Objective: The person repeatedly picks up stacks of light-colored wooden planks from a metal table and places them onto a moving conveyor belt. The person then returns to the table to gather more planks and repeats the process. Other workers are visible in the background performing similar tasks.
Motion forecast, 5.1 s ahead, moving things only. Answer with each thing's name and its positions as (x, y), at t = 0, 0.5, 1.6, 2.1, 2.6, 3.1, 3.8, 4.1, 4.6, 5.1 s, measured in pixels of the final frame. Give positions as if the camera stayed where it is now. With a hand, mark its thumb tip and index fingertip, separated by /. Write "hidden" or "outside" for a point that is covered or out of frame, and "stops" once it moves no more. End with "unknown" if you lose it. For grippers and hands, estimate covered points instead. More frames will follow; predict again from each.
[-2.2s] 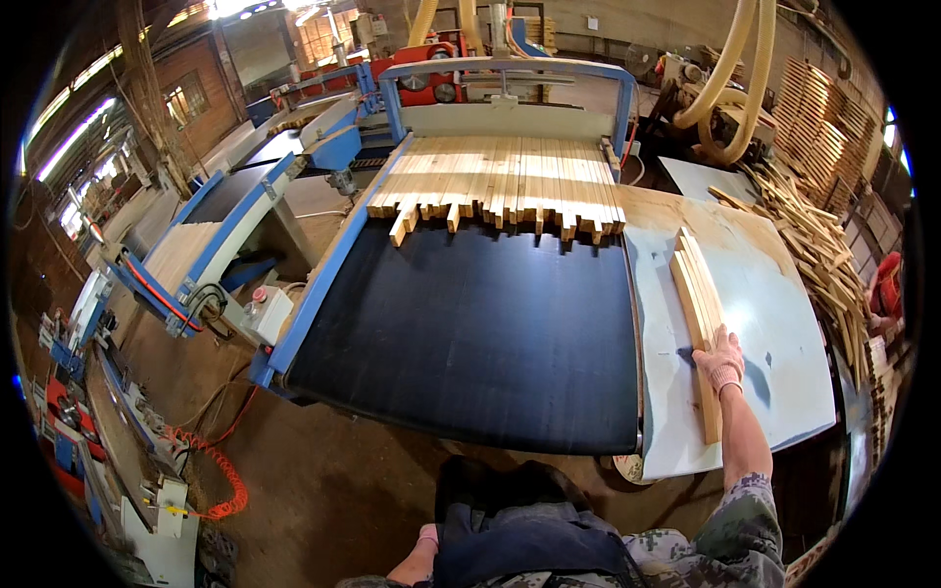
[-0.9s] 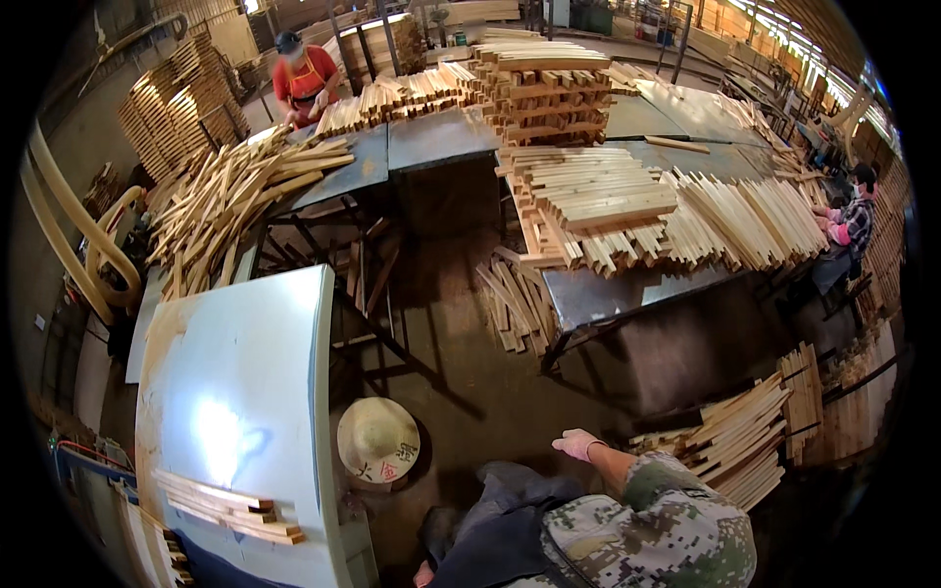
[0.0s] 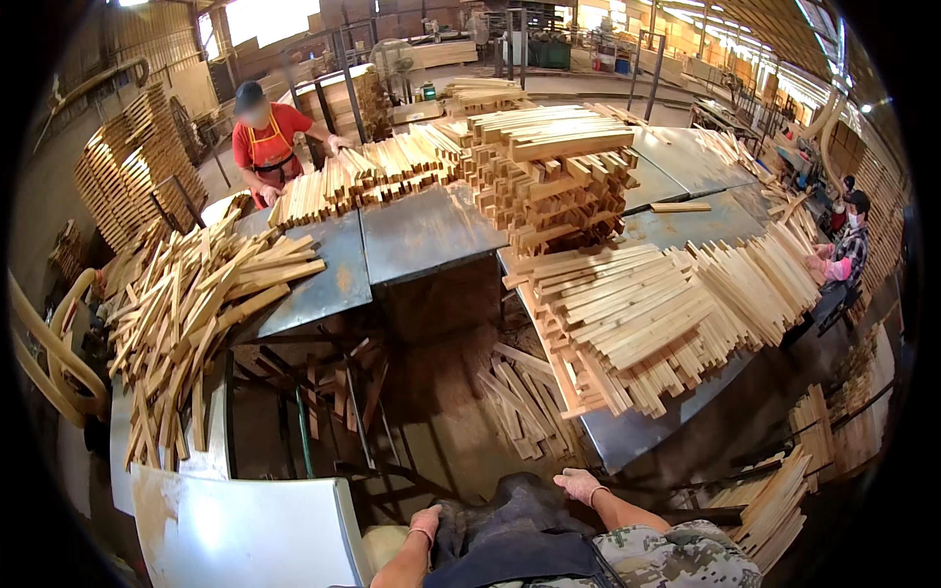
bundle of thin pale wooden slats: hidden hidden (433, 142) (433, 142) (433, 142) (437, 141) (435, 143) (435, 146) (429, 168) (410, 165)
left hand: (439, 505)/(438, 512) (410, 483)/(409, 488) (377, 269)/(378, 277) (393, 275)/(391, 282) (407, 210)/(407, 216) (441, 160)/(427, 159) (435, 160)/(421, 161) (434, 158)/(421, 159) (413, 180)/(409, 193) (392, 170)/(397, 176)
right hand: (554, 480)/(562, 477) (501, 410)/(509, 412) (441, 275)/(450, 283) (431, 159)/(442, 153) (471, 148)/(486, 141) (470, 156)/(482, 151) (446, 149)/(458, 153) (451, 144)/(455, 156) (432, 165)/(440, 175) (405, 167)/(421, 179)

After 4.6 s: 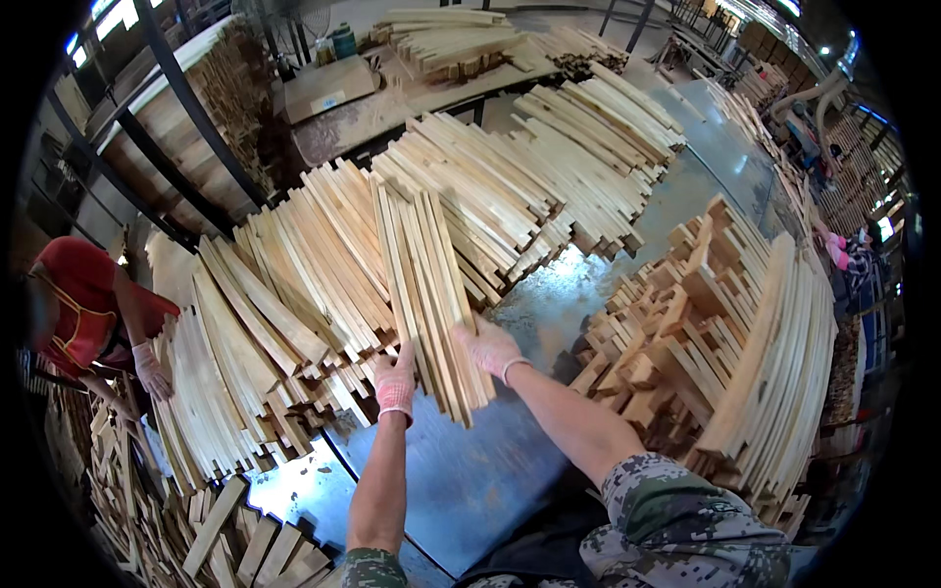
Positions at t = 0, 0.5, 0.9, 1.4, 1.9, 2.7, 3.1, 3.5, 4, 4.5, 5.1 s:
bundle of thin pale wooden slats: (429, 294) (436, 393) (624, 303) (726, 301) (710, 300) stops
few wooden slats: hidden hidden hidden (720, 246) (721, 249) (837, 222) (785, 251) (801, 285) stops
bundle of thick wooden slats: (257, 306) (257, 306) (257, 306) (257, 306) (257, 306) (257, 306) (257, 306) (257, 306) (257, 306) (249, 304) (283, 340)
left hand: (410, 344)/(404, 359) (419, 459)/(416, 430) (577, 400)/(582, 378) (698, 285)/(682, 292) (691, 289)/(677, 294) (710, 476)/(714, 415) (497, 480)/(495, 464) (462, 480)/(460, 474) (367, 462)/(360, 461) (273, 354)/(250, 364) (323, 412)/(313, 414)
right hand: (457, 324)/(465, 318) (456, 454)/(482, 429) (641, 428)/(676, 357) (740, 382)/(738, 366) (769, 360)/(762, 340) (854, 293)/(854, 255) (811, 306)/(824, 264) (490, 156)/(475, 61) (372, 404)/(373, 376) (306, 362)/(307, 326) (342, 409)/(348, 391)

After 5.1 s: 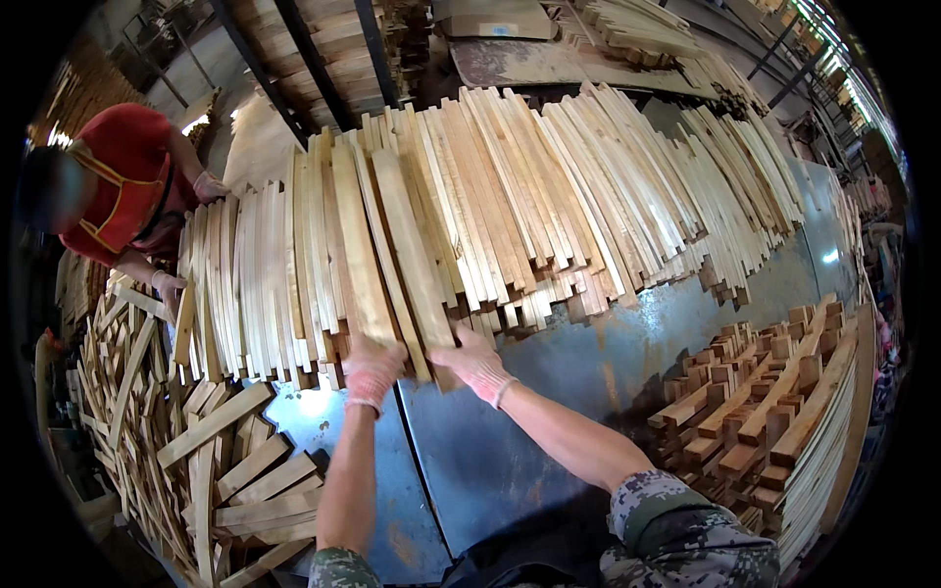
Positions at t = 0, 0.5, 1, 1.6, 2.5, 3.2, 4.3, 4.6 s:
bundle of thick wooden slats: (388, 257) (401, 301) (405, 305) (430, 348) (542, 522) (560, 532) outside hidden
left hand: (398, 349)/(384, 347) (419, 391)/(395, 379) (435, 382)/(411, 361) (474, 405)/(454, 389) (537, 547)/(531, 523) (556, 551)/(557, 534) outside (804, 555)/(799, 547)
right hand: (430, 356)/(438, 336) (450, 390)/(462, 371) (454, 394)/(464, 352) (473, 439)/(477, 385) (573, 546)/(551, 541) (580, 567)/(568, 545) outside unknown

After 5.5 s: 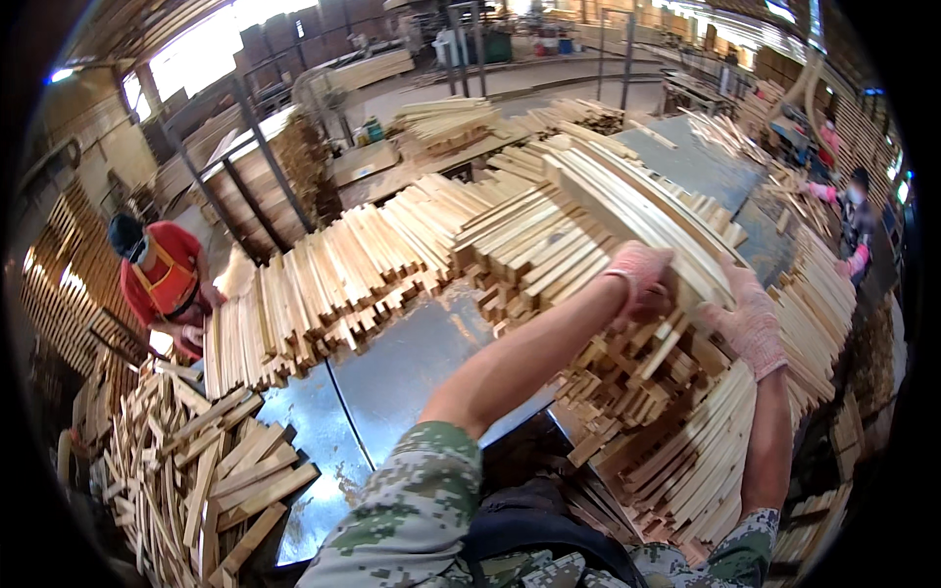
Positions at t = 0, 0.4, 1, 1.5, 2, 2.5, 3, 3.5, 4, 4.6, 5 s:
wide layer of wooden slats: (698, 463) (698, 463) (698, 463) (733, 462) (717, 452) (724, 456) (730, 510) outside hidden hidden hidden
left hand: (665, 248)/(660, 270) (680, 253)/(680, 272) (580, 480)/(582, 483) (634, 449)/(640, 417) (667, 429)/(645, 413) (691, 458)/(687, 429) (703, 535)/(691, 485) unknown
right hand: (710, 304)/(727, 257) (720, 293)/(741, 254) (677, 497)/(696, 479) (708, 538)/(717, 532) (741, 487)/(740, 493) (726, 499)/(727, 496) (757, 526)/(753, 521) (737, 585)/(731, 560) unknown

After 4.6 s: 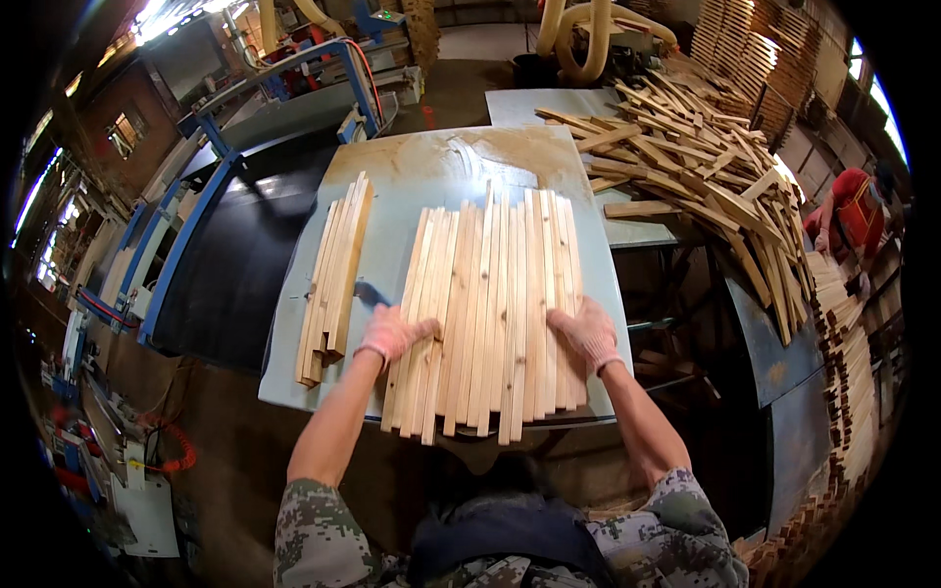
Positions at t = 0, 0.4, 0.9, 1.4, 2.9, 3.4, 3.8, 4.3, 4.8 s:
small bundle of wooden slats: (334, 276) (342, 276) (268, 268) (194, 280) (175, 271) stops
wide layer of wooden slats: (488, 312) (425, 289) (301, 287) (231, 280) (192, 273) (194, 273) (201, 277) (216, 266) (216, 266)
single wooden plank: hidden hidden hidden hidden (218, 277) (198, 236) (187, 285) (254, 384) outside
left hand: (437, 331)/(408, 307) (346, 298)/(321, 273) (266, 301)/(254, 283) (213, 305)/(200, 300) (203, 301)/(194, 282) (181, 293)/(184, 284) (171, 321)/(174, 295) (217, 410)/(224, 390) (329, 487)/(346, 484)
right hand: (552, 315)/(571, 310) (500, 283)/(521, 280) (366, 297)/(390, 290) (251, 298)/(277, 290) (226, 210)/(235, 202) (182, 193)/(196, 172) (207, 282)/(227, 271) (220, 388)/(233, 383) outside

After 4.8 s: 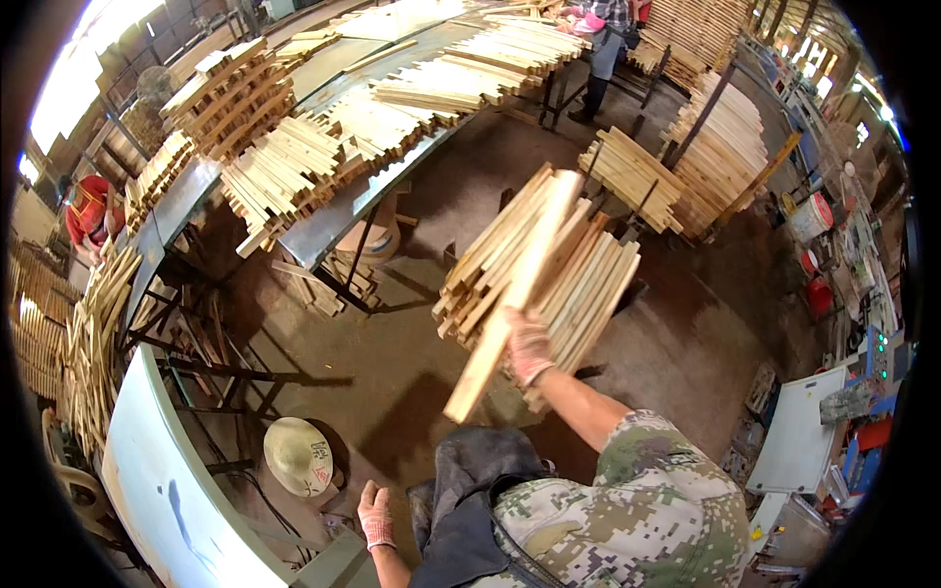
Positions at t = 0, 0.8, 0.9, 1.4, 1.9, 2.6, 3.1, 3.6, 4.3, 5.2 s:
single wooden plank: (515, 294) (545, 260) (545, 260) hidden hidden hidden hidden hidden hidden hidden
wide layer of wooden slats: (279, 169) (279, 169) (279, 169) (279, 169) (279, 171) (281, 173) (272, 182) (186, 258) (205, 529) outside
left hand: (387, 491)/(379, 481) (353, 453)/(354, 463) (336, 436)/(338, 440) (260, 290)/(261, 297) (262, 209)/(245, 223) (265, 196)/(257, 212) (260, 206)/(250, 226) (185, 290)/(179, 317) (229, 571)/(256, 586) outside
right hand: (505, 307)/(506, 311) (565, 257)/(583, 255) (550, 234)/(569, 229) (371, 172)/(383, 164) (325, 136)/(338, 134) (323, 141)/(343, 142) (311, 142)/(328, 142) (209, 194)/(225, 194) (163, 465)/(169, 444) outside

